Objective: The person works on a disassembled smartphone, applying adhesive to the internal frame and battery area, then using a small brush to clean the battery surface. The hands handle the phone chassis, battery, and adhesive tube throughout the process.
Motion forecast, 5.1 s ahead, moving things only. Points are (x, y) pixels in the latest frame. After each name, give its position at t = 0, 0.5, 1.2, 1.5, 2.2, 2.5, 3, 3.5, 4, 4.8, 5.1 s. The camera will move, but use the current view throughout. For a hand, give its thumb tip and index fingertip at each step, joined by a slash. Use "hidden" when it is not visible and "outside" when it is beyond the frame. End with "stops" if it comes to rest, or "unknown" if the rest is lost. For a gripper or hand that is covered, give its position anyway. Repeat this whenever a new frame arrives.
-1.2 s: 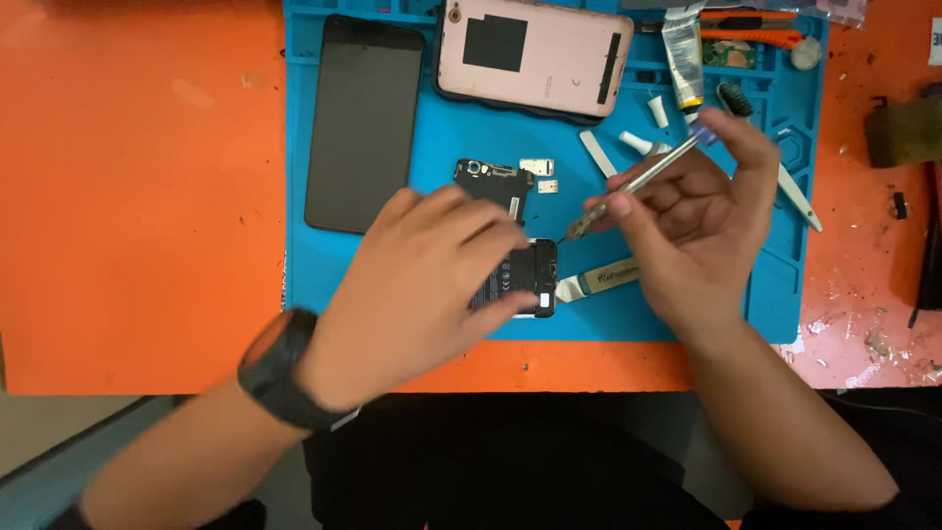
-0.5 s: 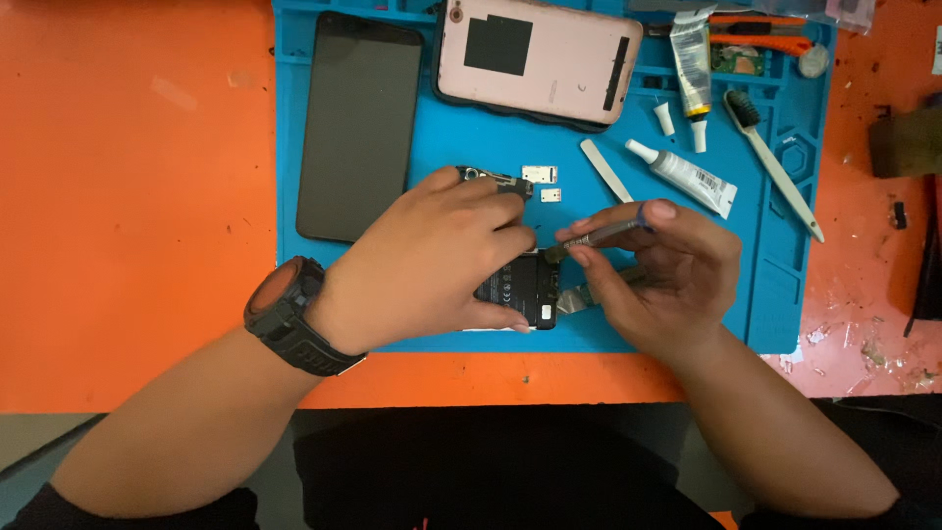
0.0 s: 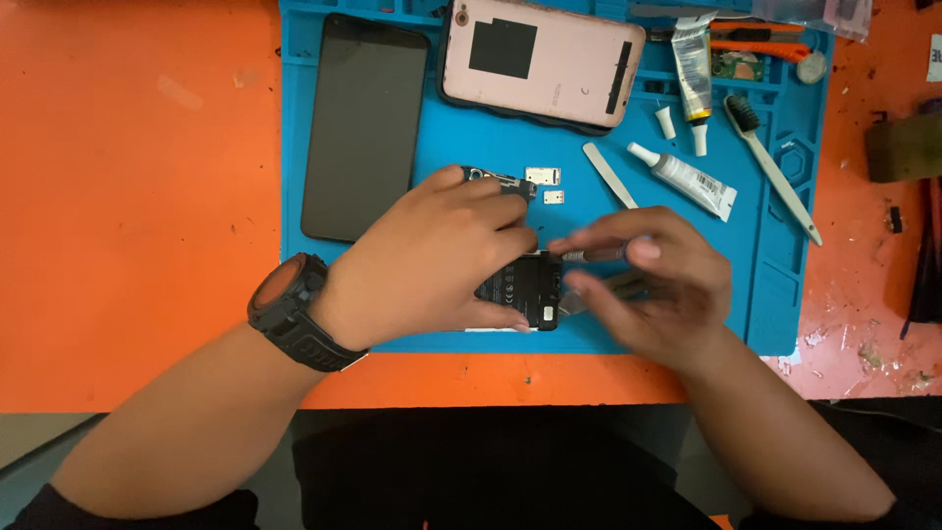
silver precision screwdriver with blue cap: (601, 253) (602, 251) (601, 253) (597, 265) (603, 233) (639, 209) (663, 197) (644, 225) (630, 221) (660, 237) (636, 240)
flat metal pry tool: (606, 289) (606, 289) (606, 289) (606, 289) (606, 289) (606, 289) (606, 289) (606, 289) (638, 288) (610, 281) (610, 281)
silver tweezers: (618, 185) (618, 185) (618, 185) (618, 185) (618, 185) (618, 185) (618, 185) (618, 185) (633, 207) (586, 189) (586, 189)
left hand: (526, 338)/(514, 265) (527, 339)/(517, 259) (525, 335)/(518, 259) (529, 336)/(520, 263) (535, 312)/(518, 260) (542, 307)/(531, 264) (551, 247)/(553, 244) (571, 257)/(569, 236) (559, 238)/(566, 215) (572, 334)/(573, 211) (550, 329)/(532, 247)
right hand: (574, 286)/(639, 250) (588, 275)/(657, 241) (587, 272)/(639, 248) (577, 301)/(621, 270) (587, 269)/(650, 212) (613, 237)/(701, 181) (639, 208)/(742, 169) (602, 231)/(711, 206) (647, 306)/(639, 288) (671, 233)/(743, 187) (636, 238)/(692, 191)

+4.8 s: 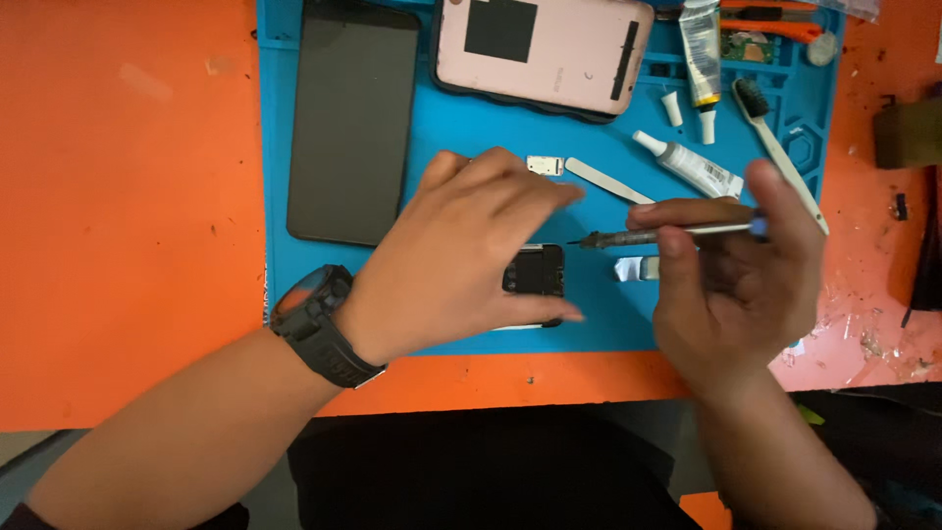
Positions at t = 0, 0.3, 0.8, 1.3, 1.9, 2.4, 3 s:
silver precision screwdriver with blue cap: (670, 233) (644, 235) (613, 248) (595, 248) (581, 245) stops
left hand: (575, 334)/(576, 205) (552, 328)/(532, 242) (548, 323)/(531, 243) (549, 326)/(523, 248) (551, 325)/(534, 250) (549, 326)/(528, 250) (547, 319)/(524, 253)
right hand: (681, 227)/(763, 180) (642, 232)/(705, 184) (613, 258)/(616, 227) (622, 275)/(628, 261) (677, 269)/(613, 244) (606, 263)/(663, 250) (641, 276)/(589, 242)

